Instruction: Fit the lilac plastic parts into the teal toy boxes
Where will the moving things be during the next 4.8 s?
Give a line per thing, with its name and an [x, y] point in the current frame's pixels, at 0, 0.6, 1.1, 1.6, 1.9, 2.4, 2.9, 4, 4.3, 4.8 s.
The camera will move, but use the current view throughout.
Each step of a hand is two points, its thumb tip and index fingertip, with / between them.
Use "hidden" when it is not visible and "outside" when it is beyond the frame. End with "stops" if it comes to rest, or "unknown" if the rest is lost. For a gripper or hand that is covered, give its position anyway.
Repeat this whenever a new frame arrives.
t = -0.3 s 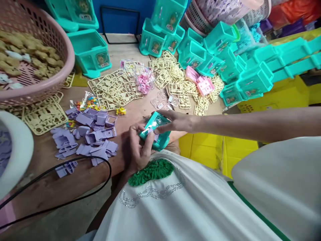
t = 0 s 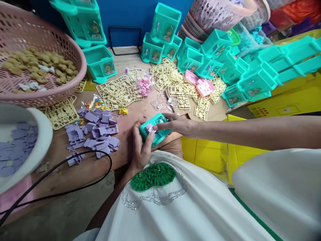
teal toy box: [156, 130] [156, 128] [156, 129] [156, 128] [156, 128] [153, 125] [150, 124] [155, 134] [146, 128] [146, 128]
small lilac plastic part: [149, 128] [150, 127] [150, 130] [149, 126] [149, 127] [146, 126] [141, 124] [142, 125] stops
left hand: [151, 128]/[146, 122] [150, 128]/[147, 124] [148, 126]/[146, 124] [148, 126]/[145, 125] [149, 127]/[144, 125] [145, 122]/[140, 122] [132, 121]/[135, 119] [148, 121]/[145, 115] [157, 133]/[135, 115] [159, 131]/[138, 119]
right hand: [152, 131]/[156, 123] [151, 130]/[156, 122] [148, 129]/[154, 123] [153, 133]/[154, 125] [155, 132]/[154, 121] [146, 70]/[141, 70] [146, 84]/[145, 86] [152, 118]/[150, 123] [150, 121]/[153, 124] [147, 123]/[151, 125]

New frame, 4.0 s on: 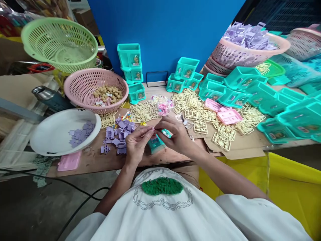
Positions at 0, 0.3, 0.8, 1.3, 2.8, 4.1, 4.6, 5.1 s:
left hand: [153, 131]/[153, 127] [164, 146]/[150, 128] [167, 146]/[152, 132] [167, 144]/[152, 132] [166, 144]/[151, 132] [159, 154]/[149, 132] [154, 152]/[151, 134] [153, 153]/[149, 134]
right hand: [156, 130]/[155, 133] [158, 133]/[160, 136] [157, 136]/[159, 137] [156, 135]/[157, 139] [158, 135]/[160, 137] [168, 148]/[165, 139] [144, 126]/[140, 125] [145, 125]/[139, 122]

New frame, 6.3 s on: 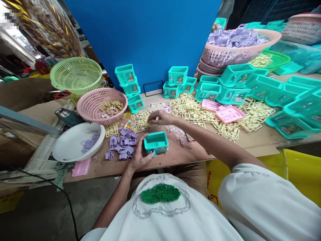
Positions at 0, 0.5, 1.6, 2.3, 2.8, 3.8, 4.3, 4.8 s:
clear sticker packet: hidden hidden hidden [155, 103] [153, 112] [159, 139] stops
right hand: [150, 123]/[147, 124] [150, 136]/[149, 133] [154, 105]/[155, 102] [149, 104]/[151, 101] [155, 109]/[158, 111] [159, 133]/[159, 136] [159, 124]/[157, 126] [144, 117]/[147, 118]

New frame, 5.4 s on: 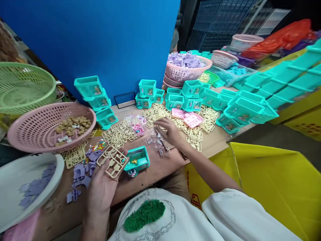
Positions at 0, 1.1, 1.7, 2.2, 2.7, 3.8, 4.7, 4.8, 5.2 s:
cream plastic frame of thin parts: [113, 161] [136, 157] [143, 160] [133, 167] [109, 146] [133, 160] [137, 159] stops
cream plastic frame of round parts: hidden [176, 136] [169, 147] [150, 148] [115, 141] [134, 159] [138, 158] stops
pink slotted lid: hidden hidden hidden hidden hidden hidden [180, 117] [166, 128] [134, 144]
pink slotted lid: [193, 120] [193, 120] [193, 120] [193, 120] [193, 120] [193, 120] [180, 116] [165, 127] [133, 142]
left hand: [110, 157]/[111, 146] [137, 145]/[135, 135] [128, 141]/[146, 140] [130, 148]/[135, 146] [102, 141]/[95, 129] [131, 160]/[130, 152] [139, 151]/[138, 143] [146, 150]/[142, 136] [130, 152]/[130, 149]
right hand: [154, 127]/[151, 125] [173, 140]/[175, 140] [175, 136]/[172, 137] [151, 139]/[151, 144] unknown

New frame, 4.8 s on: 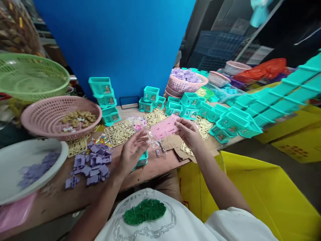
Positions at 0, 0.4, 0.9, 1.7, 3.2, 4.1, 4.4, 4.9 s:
teal toy box: [141, 159] [141, 159] [128, 158] [125, 164] [138, 170] stops
pink slotted lid: [165, 128] [137, 137] [135, 153] [130, 154] hidden [142, 158] stops
pink slotted lid: [165, 127] [135, 136] [133, 152] [127, 154] hidden hidden hidden hidden
left hand: [148, 142]/[145, 131] [134, 142]/[134, 140] [135, 163]/[126, 143] [114, 157]/[126, 146] outside/[11, 200] unknown
right hand: [175, 122]/[173, 123] [147, 138]/[144, 129] [137, 161]/[127, 145] [132, 164]/[124, 145] [36, 201]/[50, 175] unknown

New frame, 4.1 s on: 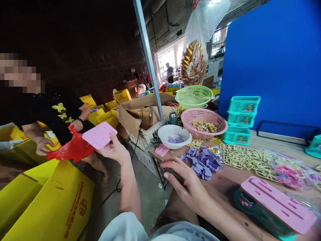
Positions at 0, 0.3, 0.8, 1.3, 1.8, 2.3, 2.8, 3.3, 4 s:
teal toy box: [261, 214] [261, 214] [261, 214] [261, 214] [261, 214] [261, 214] [261, 214] [263, 209] [272, 203]
pink slotted lid: [277, 203] [277, 203] [277, 203] [277, 203] [277, 203] [277, 203] [274, 200] [271, 197] [303, 202]
pink slotted lid: [109, 138] [98, 138] [113, 136] [247, 161] outside [281, 169] [302, 180] hidden hidden
right hand: [166, 172]/[160, 168] [163, 175]/[157, 172] [163, 181]/[158, 180] [201, 167]/[204, 145] [283, 204]/outside [267, 192]/[308, 173] [260, 199]/[282, 175] unknown

